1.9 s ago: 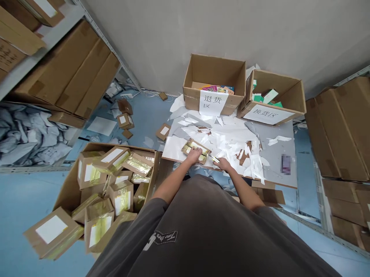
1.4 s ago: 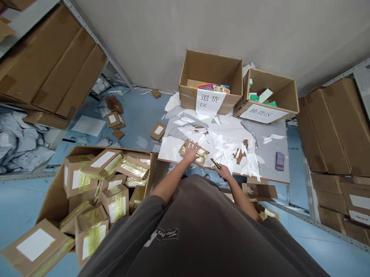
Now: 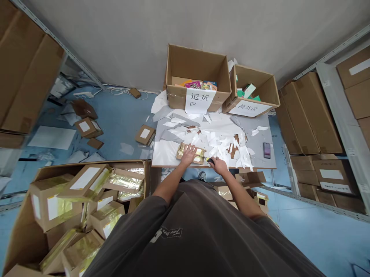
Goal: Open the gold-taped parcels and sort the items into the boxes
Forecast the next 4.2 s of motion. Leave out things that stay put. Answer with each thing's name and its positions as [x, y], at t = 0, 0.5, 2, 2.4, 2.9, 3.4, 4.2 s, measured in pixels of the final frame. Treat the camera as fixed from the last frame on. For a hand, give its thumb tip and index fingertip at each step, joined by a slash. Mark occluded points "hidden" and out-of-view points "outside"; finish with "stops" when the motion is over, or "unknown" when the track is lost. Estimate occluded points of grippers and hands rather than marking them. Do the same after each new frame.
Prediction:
yellow and black utility knife: [210, 161] [210, 159] [208, 158] [214, 162] [218, 159] [209, 158] [212, 158]
right hand: [210, 162]/[212, 159] [209, 161]/[211, 159] [209, 160]/[211, 157] [213, 162]/[215, 160] [218, 158]/[220, 156] [209, 159]/[210, 157] [212, 158]/[214, 156]

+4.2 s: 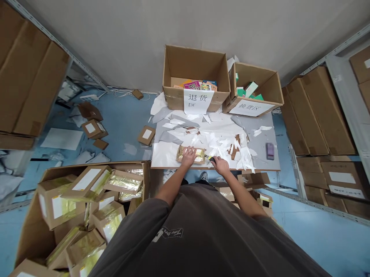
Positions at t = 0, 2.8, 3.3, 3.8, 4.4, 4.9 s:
yellow and black utility knife: [211, 159] [205, 162] [208, 159] [202, 157] [201, 150] [204, 157]
left hand: [197, 154]/[197, 149] [191, 157]/[190, 154] [189, 157]/[187, 155] [187, 153]/[185, 151] [193, 157]/[189, 140] [194, 158]/[189, 141]
right hand: [211, 160]/[213, 157] [201, 159]/[199, 153] [206, 158]/[204, 153] [199, 156]/[195, 150] [194, 146]/[196, 146] [192, 149]/[193, 146]

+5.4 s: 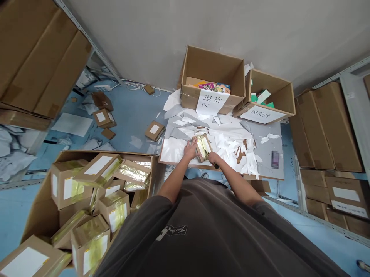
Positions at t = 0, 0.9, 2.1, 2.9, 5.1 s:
yellow and black utility knife: [214, 164] hidden hidden [219, 146] [222, 162]
left hand: [201, 156]/[197, 139] [201, 156]/[198, 139] [202, 155]/[199, 139] [207, 159]/[211, 152] [206, 154]/[207, 143]

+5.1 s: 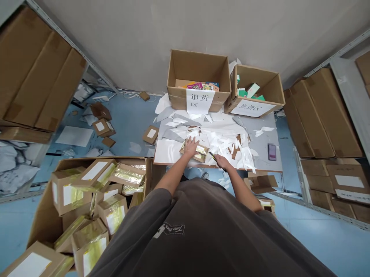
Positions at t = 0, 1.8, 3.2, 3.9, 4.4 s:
yellow and black utility knife: [214, 158] hidden [211, 149] [208, 153] [213, 156]
left hand: [199, 152]/[199, 141] [192, 152]/[189, 144] [195, 158]/[197, 151] [195, 158]/[197, 147] [195, 158]/[196, 151]

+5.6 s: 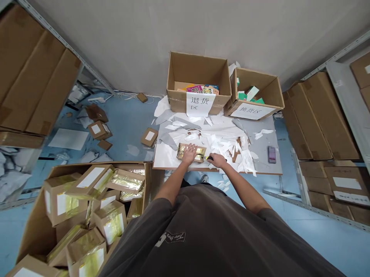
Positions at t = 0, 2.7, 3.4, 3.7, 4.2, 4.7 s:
small gold-taped cardboard parcel: [192, 152] [181, 153] [183, 153] [182, 154] [181, 154] [176, 150]
yellow and black utility knife: [210, 158] [222, 157] stops
left hand: [197, 154]/[198, 146] [173, 156]/[172, 154] [173, 159]/[176, 154] [179, 169]/[178, 159] [174, 169]/[176, 167] [169, 164]/[171, 160]

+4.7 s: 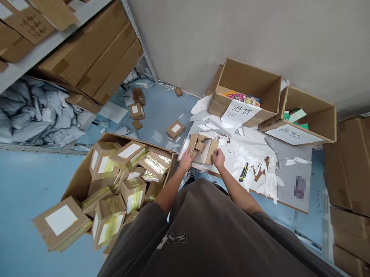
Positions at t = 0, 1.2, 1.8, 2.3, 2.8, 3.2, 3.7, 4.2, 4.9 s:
small gold-taped cardboard parcel: [203, 149] [202, 149] [196, 147] stops
white and lilac product box: hidden [204, 145] [227, 155] [230, 162] [228, 161] [229, 162] [230, 161] [232, 163] [256, 150]
clear bubble-wrap sleeve: hidden [202, 145] [230, 154] [238, 162] [244, 164] [249, 167] [254, 169] [254, 169] hidden
left hand: [194, 160]/[196, 157] [192, 159]/[194, 153] [186, 159]/[188, 156] [219, 169]/[223, 166] [225, 168]/[226, 162] [224, 160]/[223, 159] [222, 165]/[220, 161] [227, 166]/[229, 160] [251, 162]/[250, 148]
right hand: [212, 154]/[213, 152] [200, 152]/[204, 146] [230, 161]/[235, 157] [231, 165]/[235, 162] [238, 168]/[236, 168] [245, 177]/[243, 177] [229, 169]/[232, 167] [233, 170]/[235, 168] [255, 163]/[254, 152]

